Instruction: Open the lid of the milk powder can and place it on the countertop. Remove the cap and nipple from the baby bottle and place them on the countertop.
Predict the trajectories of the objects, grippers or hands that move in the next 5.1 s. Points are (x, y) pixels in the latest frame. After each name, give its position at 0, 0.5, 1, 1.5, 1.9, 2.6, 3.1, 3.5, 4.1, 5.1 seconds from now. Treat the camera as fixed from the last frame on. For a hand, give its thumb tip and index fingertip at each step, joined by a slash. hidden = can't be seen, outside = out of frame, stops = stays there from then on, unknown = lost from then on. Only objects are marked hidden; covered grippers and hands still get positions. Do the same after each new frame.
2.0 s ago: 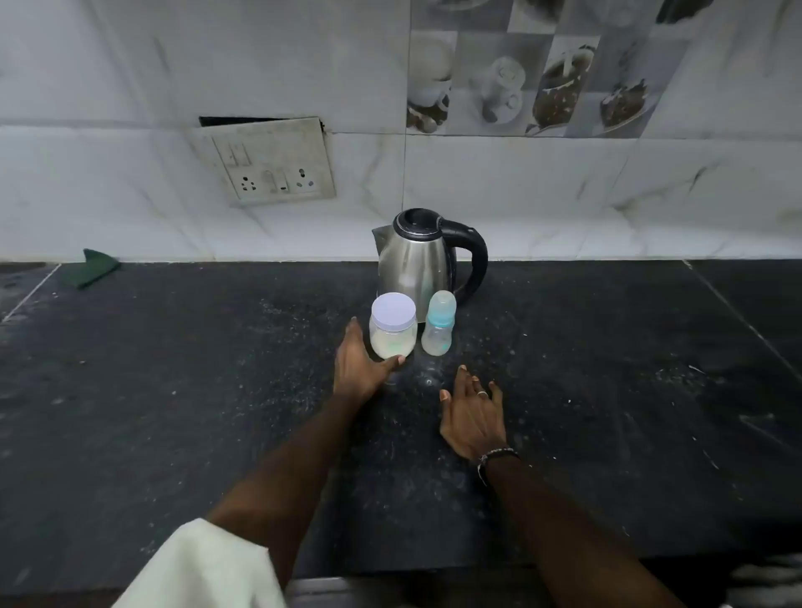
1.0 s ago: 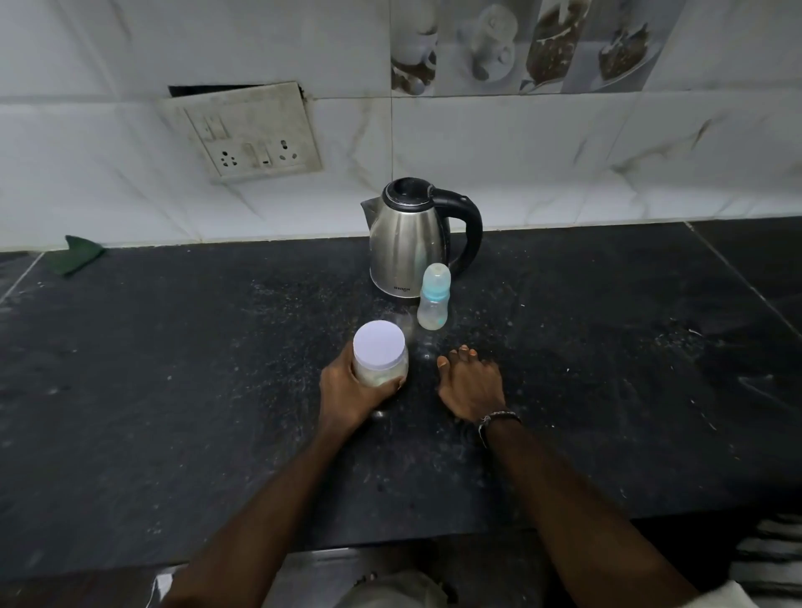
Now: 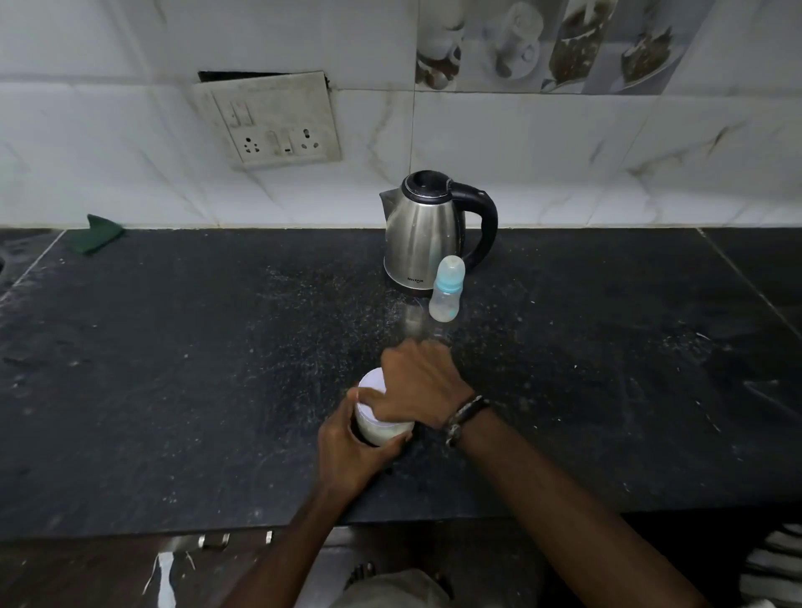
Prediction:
round lavender lid: (378, 390) (371, 396) (368, 413) hidden hidden (373, 390) (438, 411) (428, 450) (420, 465) (421, 464)
left hand: (408, 439)/(381, 396) (401, 437)/(373, 391) (397, 439)/(380, 412) (399, 442)/(376, 418) (395, 442)/(376, 416) (394, 451)/(375, 402) (407, 437)/(376, 385) stops
right hand: (353, 386)/(394, 370) (358, 413)/(379, 384) (363, 439)/(370, 413) (344, 391)/(378, 388) (359, 437)/(367, 419) (375, 410)/(354, 382) (433, 429)/(455, 404) (423, 479)/(437, 429) (416, 479)/(447, 440) (436, 300)/(452, 269)

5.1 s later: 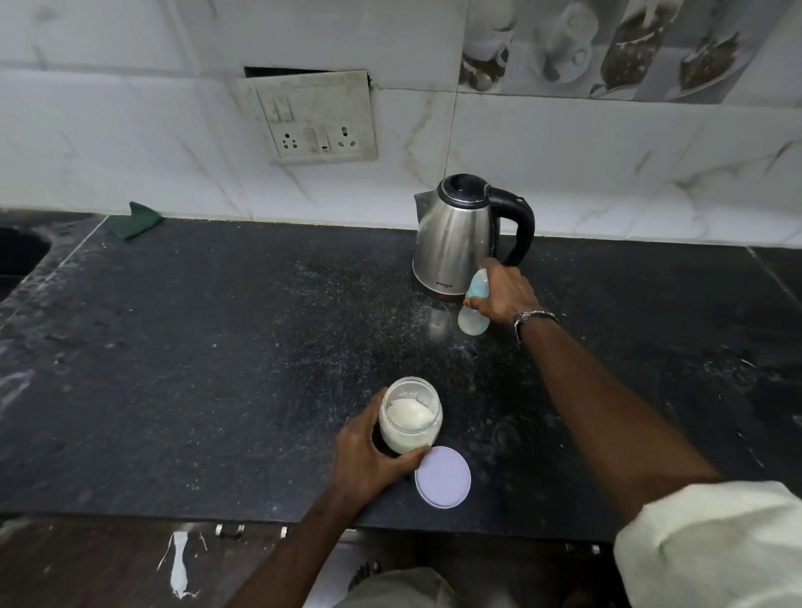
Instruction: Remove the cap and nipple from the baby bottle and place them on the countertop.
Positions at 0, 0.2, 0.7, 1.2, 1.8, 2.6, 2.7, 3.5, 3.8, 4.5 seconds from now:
clear baby bottle: (472, 318) (480, 341) (505, 411) (510, 424) (514, 434) (510, 426) stops
clear plastic bottle cap: (481, 280) (491, 303) (521, 377) (528, 393) (528, 400) hidden hidden (591, 405) (588, 409) hidden
bottle nipple with teal ring: (477, 293) (486, 316) (514, 389) (520, 404) (521, 412) hidden hidden (527, 409) stops
left hand: (431, 448)/(396, 391) (431, 449)/(395, 390) (431, 450)/(389, 390) (443, 447)/(358, 368) (534, 449)/(499, 375) (538, 433)/(518, 412) (539, 432)/(519, 413) (535, 435)/(519, 391) (536, 434)/(520, 390) (537, 436)/(523, 399)
right hand: (465, 307)/(484, 276) (475, 329)/(493, 300) (499, 402)/(516, 368) (505, 417)/(521, 384) (505, 420)/(520, 387) (503, 374)/(531, 391) (508, 381)/(531, 385) (571, 418)/(602, 375) (573, 427)/(602, 382) (520, 370)/(555, 404)

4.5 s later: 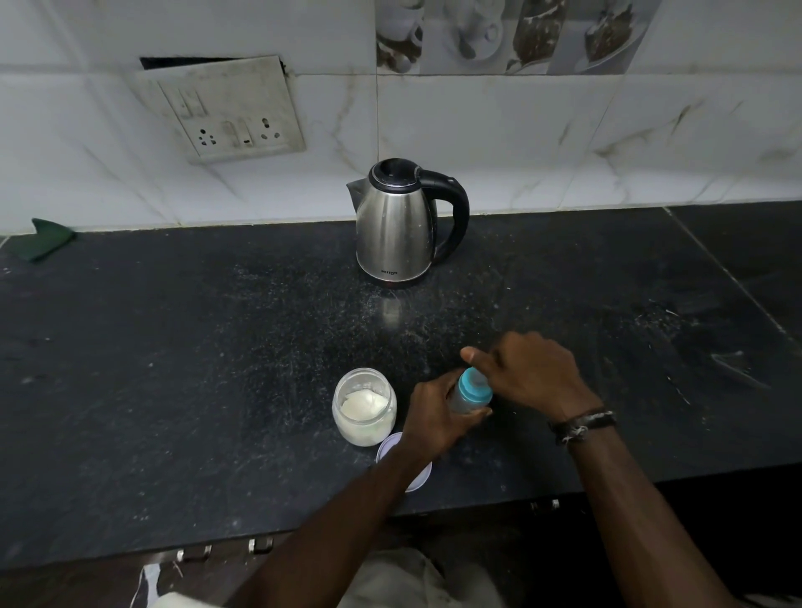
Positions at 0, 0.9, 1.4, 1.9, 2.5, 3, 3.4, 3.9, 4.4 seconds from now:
bottle nipple with teal ring: (475, 385) (470, 376) (473, 394) (485, 384) (499, 371) (533, 423) (528, 423) stops
left hand: (489, 407)/(473, 374) (487, 408)/(472, 384) (482, 405)/(466, 385) (486, 404)/(471, 387) (489, 408)/(471, 373) (489, 414)/(472, 376) (493, 413)/(472, 374) (506, 418)/(441, 341) (415, 391)/(331, 322)
right hand: (463, 347)/(499, 375) (453, 373)/(481, 368) (461, 392)/(461, 380) (442, 358)/(479, 371) (493, 393)/(478, 342) (530, 445)/(532, 419) (528, 440)/(524, 411) (528, 415)/(536, 380) (415, 361)/(411, 361)

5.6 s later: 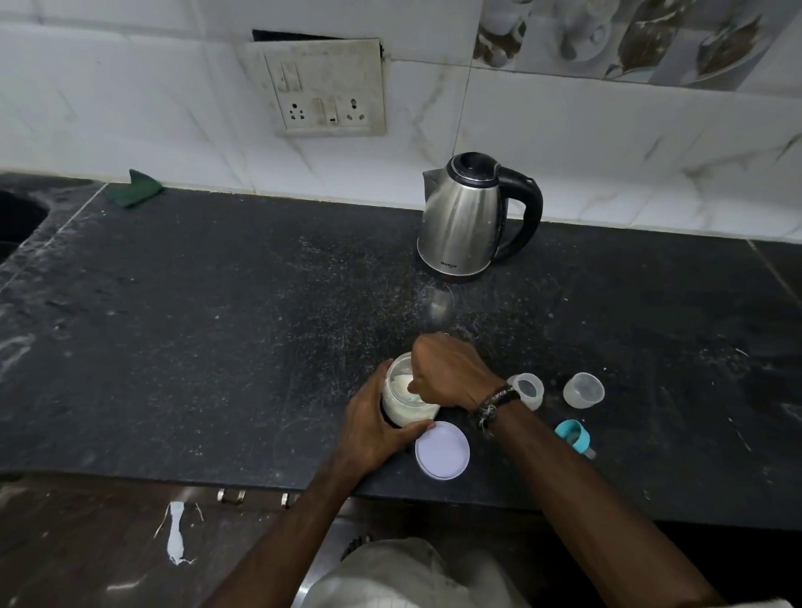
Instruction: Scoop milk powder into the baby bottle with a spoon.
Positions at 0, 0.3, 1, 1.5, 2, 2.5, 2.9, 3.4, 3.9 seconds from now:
pale green measuring spoon: hidden hidden hidden hidden (421, 382) (456, 358) (540, 352) (547, 380) (534, 387)
left hand: (433, 422)/(398, 360) (434, 422)/(401, 362) (435, 422)/(401, 360) (436, 422)/(402, 360) (437, 423)/(397, 361) (455, 414)/(379, 328) (537, 403)/(470, 311) (550, 422)/(500, 348) (545, 418)/(529, 379)
right hand: (415, 379)/(426, 365) (405, 385)/(422, 382) (410, 385)/(427, 391) (410, 389)/(425, 393) (437, 365)/(446, 374) (481, 345)/(481, 352) (572, 348)/(569, 353) (576, 374)/(578, 383) (536, 387)/(547, 397)

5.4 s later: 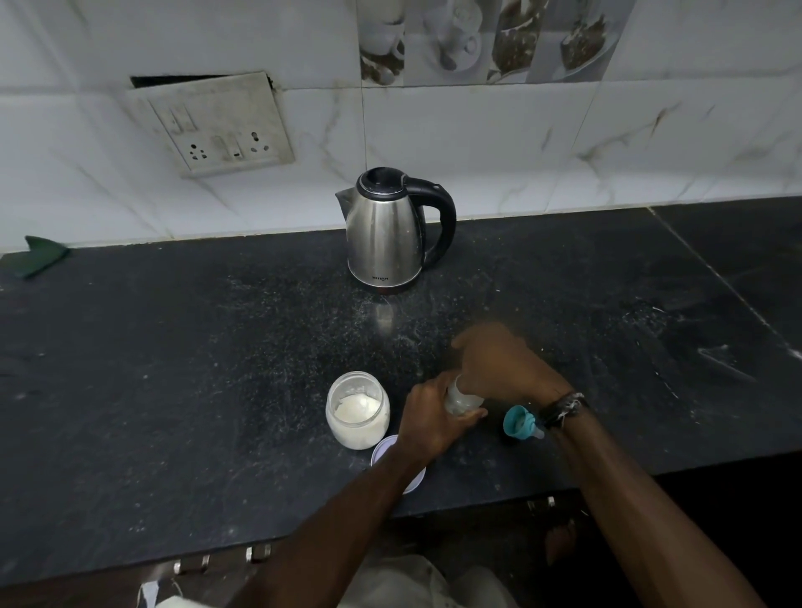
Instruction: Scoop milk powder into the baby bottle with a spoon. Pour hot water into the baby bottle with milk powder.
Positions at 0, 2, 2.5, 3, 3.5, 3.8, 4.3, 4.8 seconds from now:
steel electric kettle: (385, 229) (385, 229) (385, 229) (385, 229) (385, 229) (385, 229) (386, 229) (407, 244)
right hand: (466, 389)/(477, 390) (358, 383)/(360, 366) (357, 386)/(365, 391) (373, 274)/(386, 308) (445, 201)/(444, 207) (432, 179)/(443, 185) (434, 169)/(438, 190) (462, 187)/(461, 210)

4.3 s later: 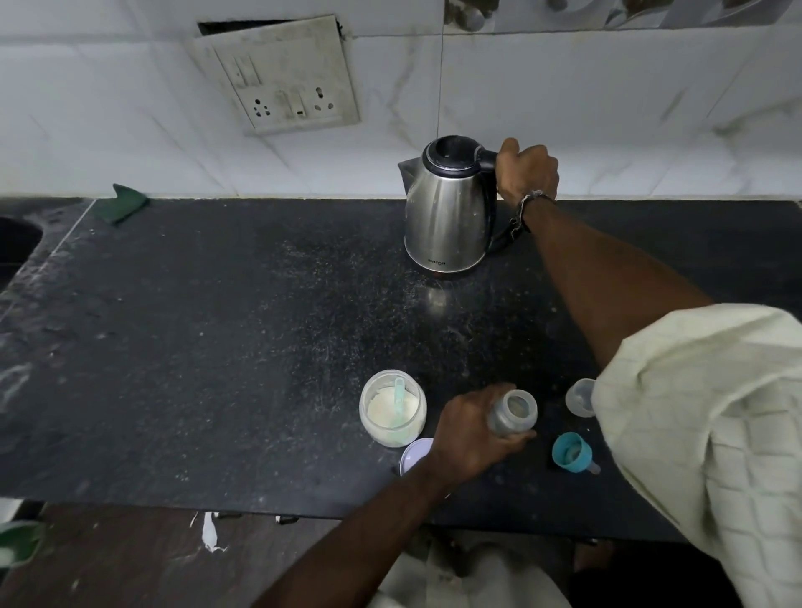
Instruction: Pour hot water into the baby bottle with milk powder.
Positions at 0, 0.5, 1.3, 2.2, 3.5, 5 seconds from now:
steel electric kettle: (450, 207) (472, 229) (629, 320) (602, 357) (599, 372) (596, 373)
right hand: (516, 142)/(517, 167) (548, 167)/(542, 195) (710, 219)/(732, 244) (614, 281)/(634, 292) (605, 302)/(634, 309) (601, 302)/(632, 310)

